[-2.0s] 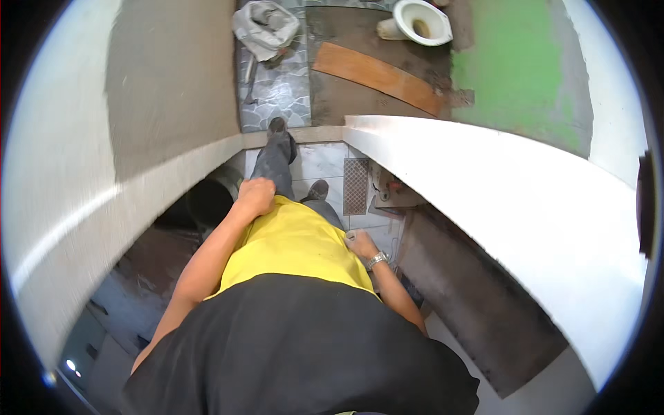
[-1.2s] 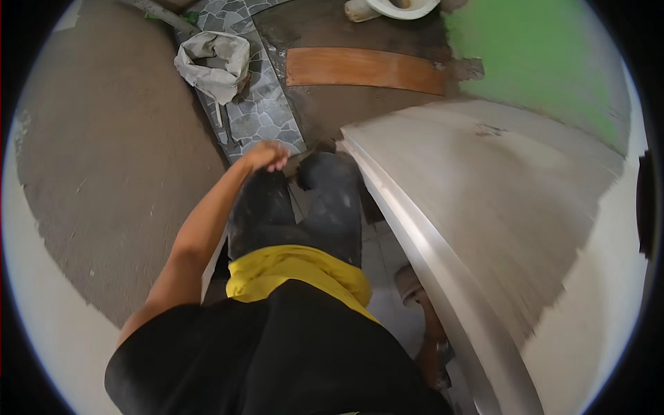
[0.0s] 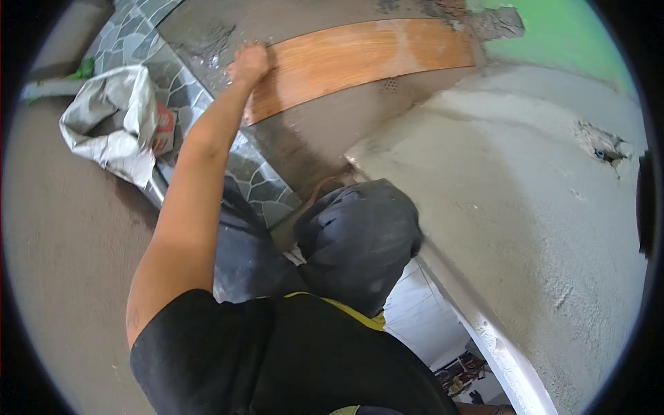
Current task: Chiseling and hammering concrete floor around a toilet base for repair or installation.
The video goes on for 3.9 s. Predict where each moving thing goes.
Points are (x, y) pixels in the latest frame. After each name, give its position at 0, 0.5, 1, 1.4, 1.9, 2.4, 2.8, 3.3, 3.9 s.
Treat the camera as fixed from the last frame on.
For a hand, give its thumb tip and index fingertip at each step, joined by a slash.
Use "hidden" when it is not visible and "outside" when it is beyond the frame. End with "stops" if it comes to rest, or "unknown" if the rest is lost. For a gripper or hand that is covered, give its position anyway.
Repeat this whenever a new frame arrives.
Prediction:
orange wooden plank: (363, 54) (361, 73) (368, 89) (359, 90) (353, 86) (347, 101) (347, 101) (347, 101) (354, 91)
left hand: (264, 53)/(258, 44) (278, 77)/(274, 66) (288, 104)/(290, 90) (309, 150)/(314, 137) (298, 140)/(302, 120) (214, 116)/(213, 115) (211, 113)/(210, 105) (206, 127)/(205, 117) (301, 142)/(307, 128)

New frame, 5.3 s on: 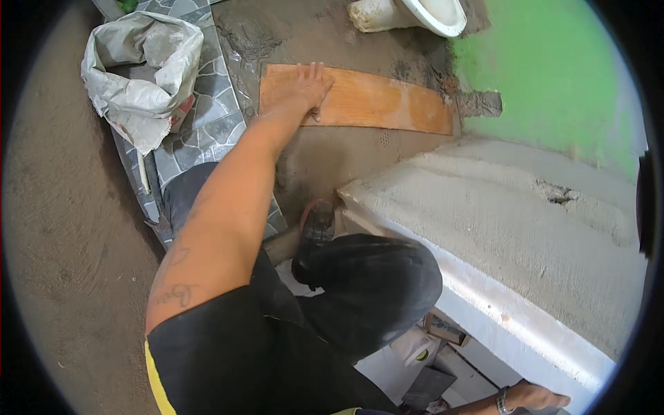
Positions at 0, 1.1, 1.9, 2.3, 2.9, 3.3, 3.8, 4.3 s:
orange wooden plank: (359, 99) (372, 102) stops
claw hammer with gray handle: (157, 194) (157, 194) (157, 194) (157, 194) (157, 194) (145, 214) (109, 231) (231, 261)
white-handled chisel: (143, 172) (143, 172) (143, 172) (143, 172) (143, 172) (139, 165) (96, 177) (282, 250)
left hand: (316, 110)/(334, 75) (334, 116)/(341, 103) (241, 166)/(234, 154) (349, 309)/(337, 297) (155, 164)/(139, 156) (154, 171)/(138, 168) (133, 187)/(125, 184) (265, 168)/(276, 147)
right hand: (566, 392)/(570, 379) (560, 387)/(564, 379) (570, 384)/(569, 364) (567, 388)/(569, 363) (570, 360)/(567, 347) (568, 391)/(569, 366) (548, 406)/(554, 393) (288, 85)/(251, 110)

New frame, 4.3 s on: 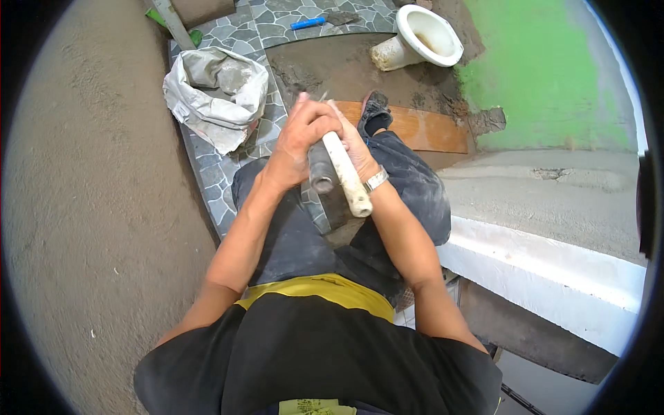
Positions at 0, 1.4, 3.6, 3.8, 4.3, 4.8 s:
claw hammer with gray handle: (320, 158) (419, 87) (389, 27) outside (365, 23) (394, 27)
white-handled chisel: (340, 164) (170, 91) hidden hidden (63, 68) outside
left hand: (327, 142)/(335, 126) (189, 93)/(187, 70) unknown
right hand: (336, 103)/(317, 115) (412, 60)/(405, 62) (323, 50)/(331, 61) (309, 58)/(312, 66) (348, 68)/(348, 78) (395, 54)/(388, 51)

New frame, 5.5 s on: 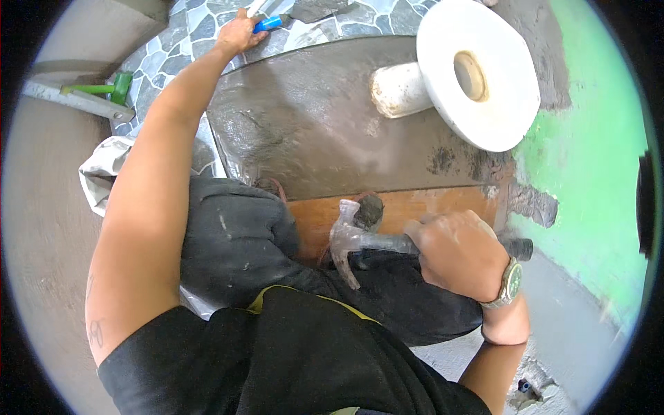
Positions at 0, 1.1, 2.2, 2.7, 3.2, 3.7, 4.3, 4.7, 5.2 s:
claw hammer with gray handle: (415, 245) (401, 69) (352, 84) (351, 82) (368, 27) (360, 38) (356, 83) (353, 82) (352, 63)
white-handled chisel: (252, 10) (329, 32) (320, 98) (319, 99) (322, 95) stops
blue-handled trowel: (287, 18) (180, 65) stops
left hand: (266, 31)/(261, 18) (329, 39)/(319, 45) (317, 119)/(309, 115) (315, 117)/(306, 110) (317, 115)/(311, 109) (318, 118)/(308, 111) (318, 112)/(311, 105) (314, 109)/(310, 103) (313, 107)/(308, 102)
right hand: (431, 249)/(428, 241) (379, 79)/(388, 64) (352, 87)/(364, 84) (346, 87)/(358, 89) (337, 41)/(333, 41) (328, 54)/(325, 51) (341, 78)/(352, 85) (343, 78)/(359, 81) (345, 72)/(363, 80)

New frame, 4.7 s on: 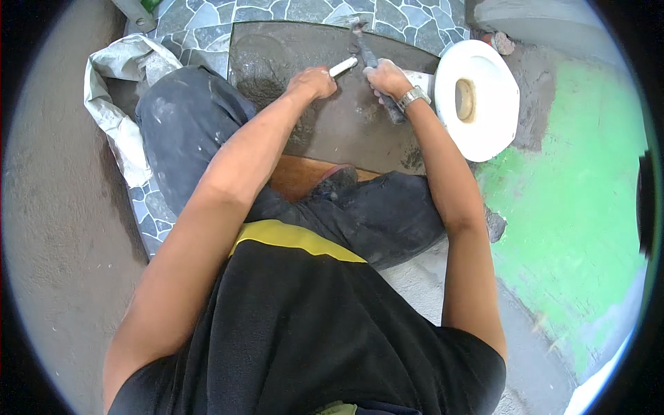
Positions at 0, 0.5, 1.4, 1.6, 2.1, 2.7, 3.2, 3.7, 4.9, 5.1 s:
claw hammer with gray handle: (375, 68) (382, 54) (379, 63) (382, 50) (360, 75) (353, 114) (391, 84) (381, 65) (375, 54) (379, 45)
white-handled chisel: (340, 68) (340, 66) (343, 79) (322, 52) (285, 38) (291, 27) (337, 70) (332, 73) (337, 70) (335, 68)
left hand: (329, 78)/(325, 73) (329, 77)/(323, 71) (335, 96)/(326, 89) (330, 75)/(320, 73) (304, 61)/(297, 57) (308, 48)/(301, 46) (327, 83)/(320, 78) (325, 89)/(316, 84) (326, 81)/(322, 80) (323, 80)/(318, 82)
right hand: (369, 62)/(379, 69) (375, 58)/(384, 70) (372, 62)/(375, 74) (367, 51)/(372, 56) (353, 71)/(347, 63) (352, 121)/(344, 118) (375, 54)/(382, 60) (371, 53)/(378, 64) (372, 55)/(386, 54) (370, 54)/(382, 49)

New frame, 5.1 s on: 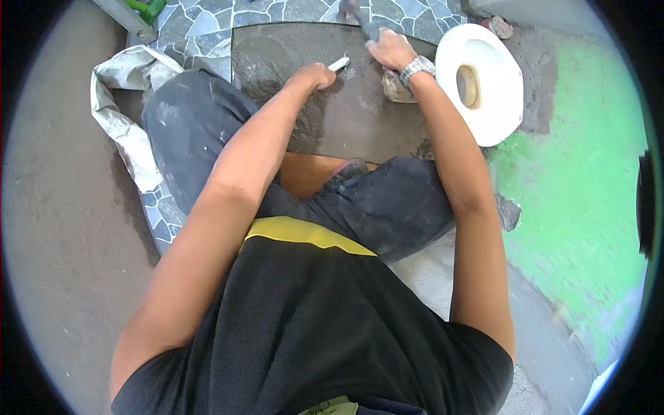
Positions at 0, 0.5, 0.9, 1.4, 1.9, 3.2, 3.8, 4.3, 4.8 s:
claw hammer with gray handle: (378, 39) (370, 47) (366, 46) (381, 35) (395, 39) (380, 51) (375, 27) (375, 34) (381, 40)
left hand: (326, 78)/(322, 80) (329, 76)/(324, 79) (329, 90)/(325, 87) (338, 85)/(330, 82) (331, 76)/(329, 73) (337, 72)/(331, 70) (327, 74)/(322, 72) (328, 74)/(322, 75) (331, 77)/(326, 73)
right hand: (370, 49)/(382, 43) (378, 49)/(381, 43) (375, 50)/(375, 42) (371, 45)/(384, 40) (377, 35)/(392, 36) (380, 47)/(390, 49) (371, 37)/(377, 38) (370, 41)/(377, 41) (369, 34)/(378, 50)

